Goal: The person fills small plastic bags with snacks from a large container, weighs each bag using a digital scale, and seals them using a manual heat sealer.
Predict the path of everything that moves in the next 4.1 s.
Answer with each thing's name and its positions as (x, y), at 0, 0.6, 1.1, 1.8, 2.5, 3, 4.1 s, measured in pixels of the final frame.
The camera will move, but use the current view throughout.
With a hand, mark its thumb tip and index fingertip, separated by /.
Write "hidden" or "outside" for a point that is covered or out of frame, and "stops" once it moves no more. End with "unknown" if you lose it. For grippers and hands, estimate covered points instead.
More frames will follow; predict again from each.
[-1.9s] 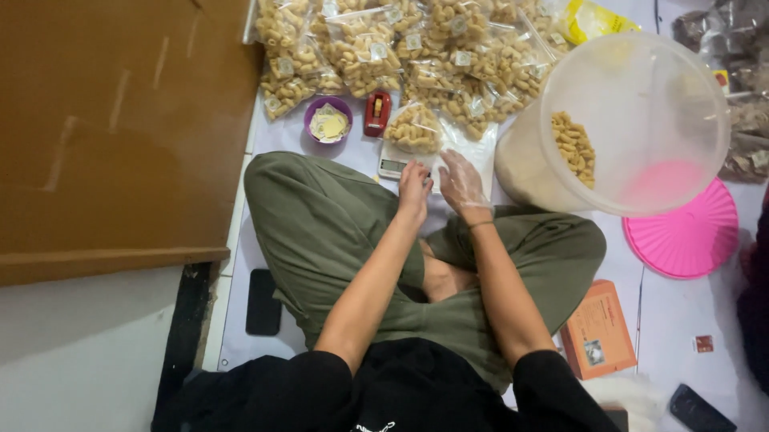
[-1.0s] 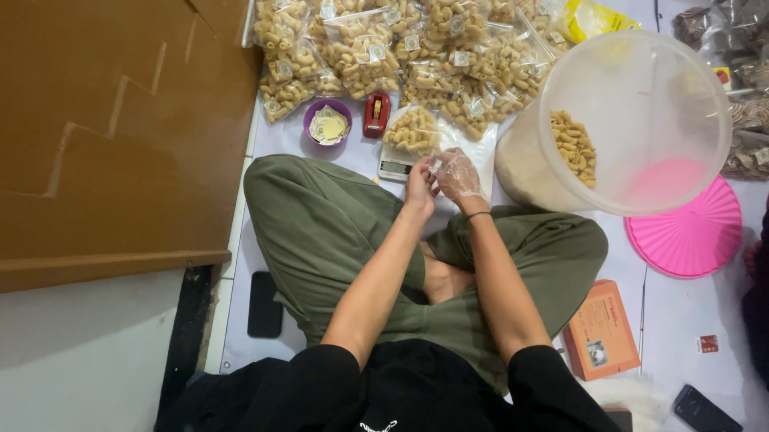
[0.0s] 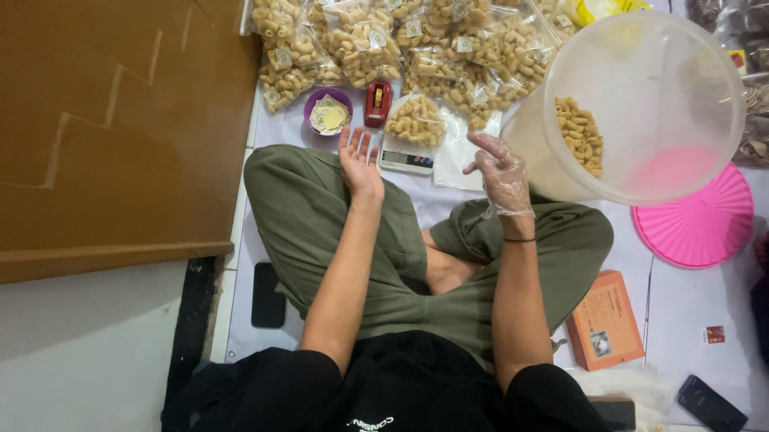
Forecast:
clear plastic bag of snacks: (416, 121) (412, 118) (457, 106) (443, 116) (435, 110) (431, 113) (439, 122)
left hand: (352, 147)/(346, 126) (416, 171)/(431, 165) (439, 101)/(433, 92) (452, 146)/(424, 108) (417, 112)/(417, 107) (403, 111)/(408, 110) (413, 92)/(420, 90)
right hand: (480, 157)/(475, 136) (521, 147)/(520, 126) (495, 143)/(499, 128) (501, 115)/(472, 110) (469, 122)/(470, 115) (467, 119)/(469, 114) (481, 119)/(483, 122)

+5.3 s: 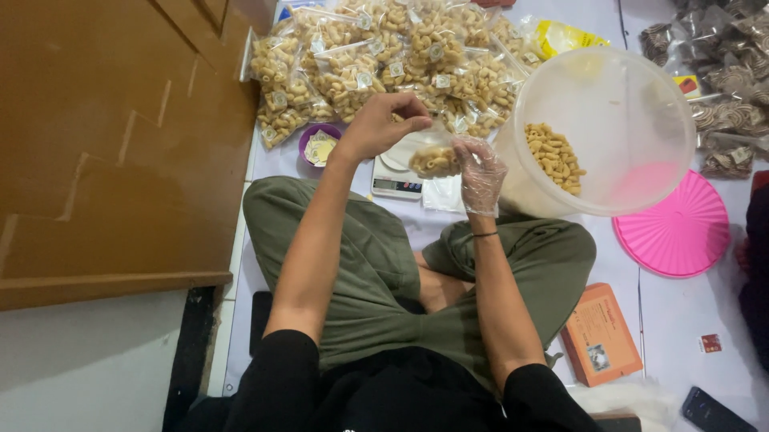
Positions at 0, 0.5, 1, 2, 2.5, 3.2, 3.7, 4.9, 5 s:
clear plastic bag of snacks: (431, 152) (432, 144) (430, 154) (443, 128) (446, 141) (428, 143) (426, 139) (461, 148) (466, 156)
left hand: (431, 124)/(427, 120) (437, 100)/(435, 96) (432, 115)/(436, 114) (417, 117)/(411, 117) (423, 126)/(420, 119) (400, 106)/(403, 101) (416, 131)/(418, 125) (363, 133)/(368, 127) (345, 147)/(347, 139)
right hand: (453, 144)/(456, 145) (450, 138)/(452, 142) (448, 138)/(447, 143) (481, 122)/(478, 127) (474, 120)/(472, 127) (467, 123)/(463, 128) (467, 110)/(463, 112) (480, 145)/(463, 142) (480, 153)/(464, 150)

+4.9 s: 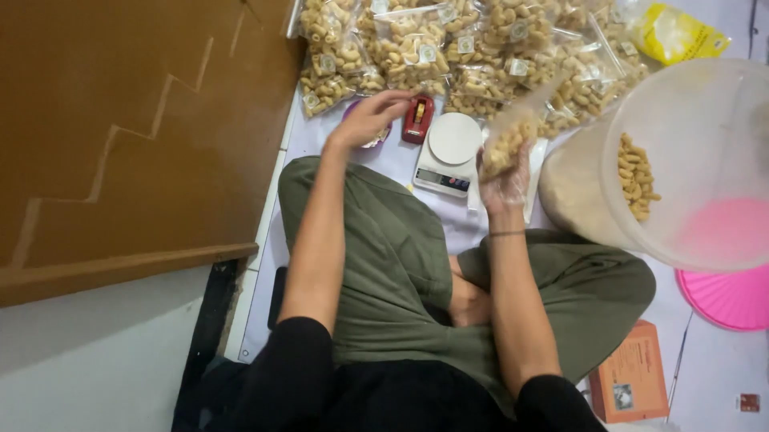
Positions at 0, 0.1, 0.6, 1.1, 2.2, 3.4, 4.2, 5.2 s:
clear plastic bag of snacks: (509, 139) (513, 148) (497, 146) (499, 145) (507, 138) (515, 125) (517, 134) (519, 136)
small paper label: hidden hidden hidden hidden (461, 101) (490, 63) (478, 77) (484, 77)
left hand: (403, 108)/(409, 100) (379, 116)/(382, 108) (383, 127)/(386, 116) (379, 124)/(380, 121) (459, 97)/(460, 83) (485, 73)/(480, 49) (472, 73)/(471, 52) (476, 98)/(480, 69)
right hand: (532, 139)/(512, 131) (531, 148)/(512, 142) (517, 149)/(499, 143) (520, 145)/(501, 138) (531, 140)/(531, 141) (549, 130)/(538, 130) (546, 140)/(540, 143) (548, 143)/(545, 142)

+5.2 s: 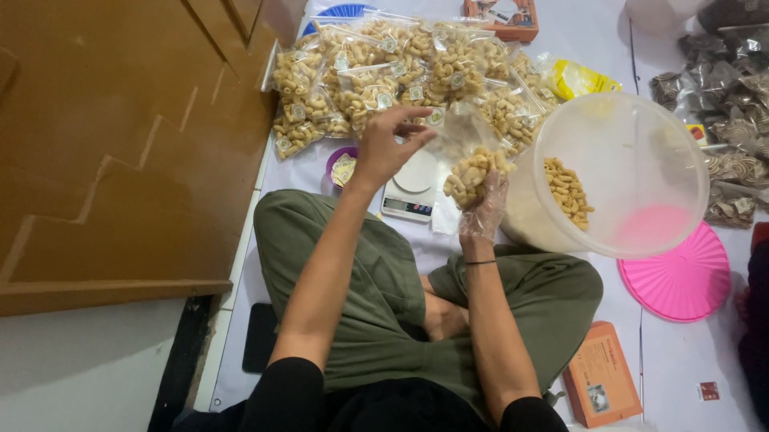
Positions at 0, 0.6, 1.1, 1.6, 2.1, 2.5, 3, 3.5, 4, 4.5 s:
clear plastic bag of snacks: (473, 166) (475, 165) (472, 164) (474, 165) (474, 166) (475, 168) (458, 190) (446, 197) (450, 189) (452, 188)
small paper label: (435, 116) (425, 116) (438, 127) (425, 122) (441, 132) (443, 149) hidden hidden hidden hidden
left hand: (431, 133)/(431, 110) (430, 131)/(418, 110) (437, 141)/(432, 122) (424, 133)/(419, 119) (434, 141)/(437, 129) (434, 149)/(443, 146) (445, 176)/(453, 165) (451, 195)/(457, 193) (469, 182)/(469, 175) (477, 187)/(472, 182)
right hand: (498, 169)/(496, 169) (502, 169)/(499, 166) (496, 169)/(496, 166) (498, 168)/(500, 166) (499, 171)/(500, 165) (496, 164)/(509, 160) (506, 170)/(467, 165) (490, 173)/(457, 159) (498, 166)/(462, 161) (507, 165)/(468, 153)

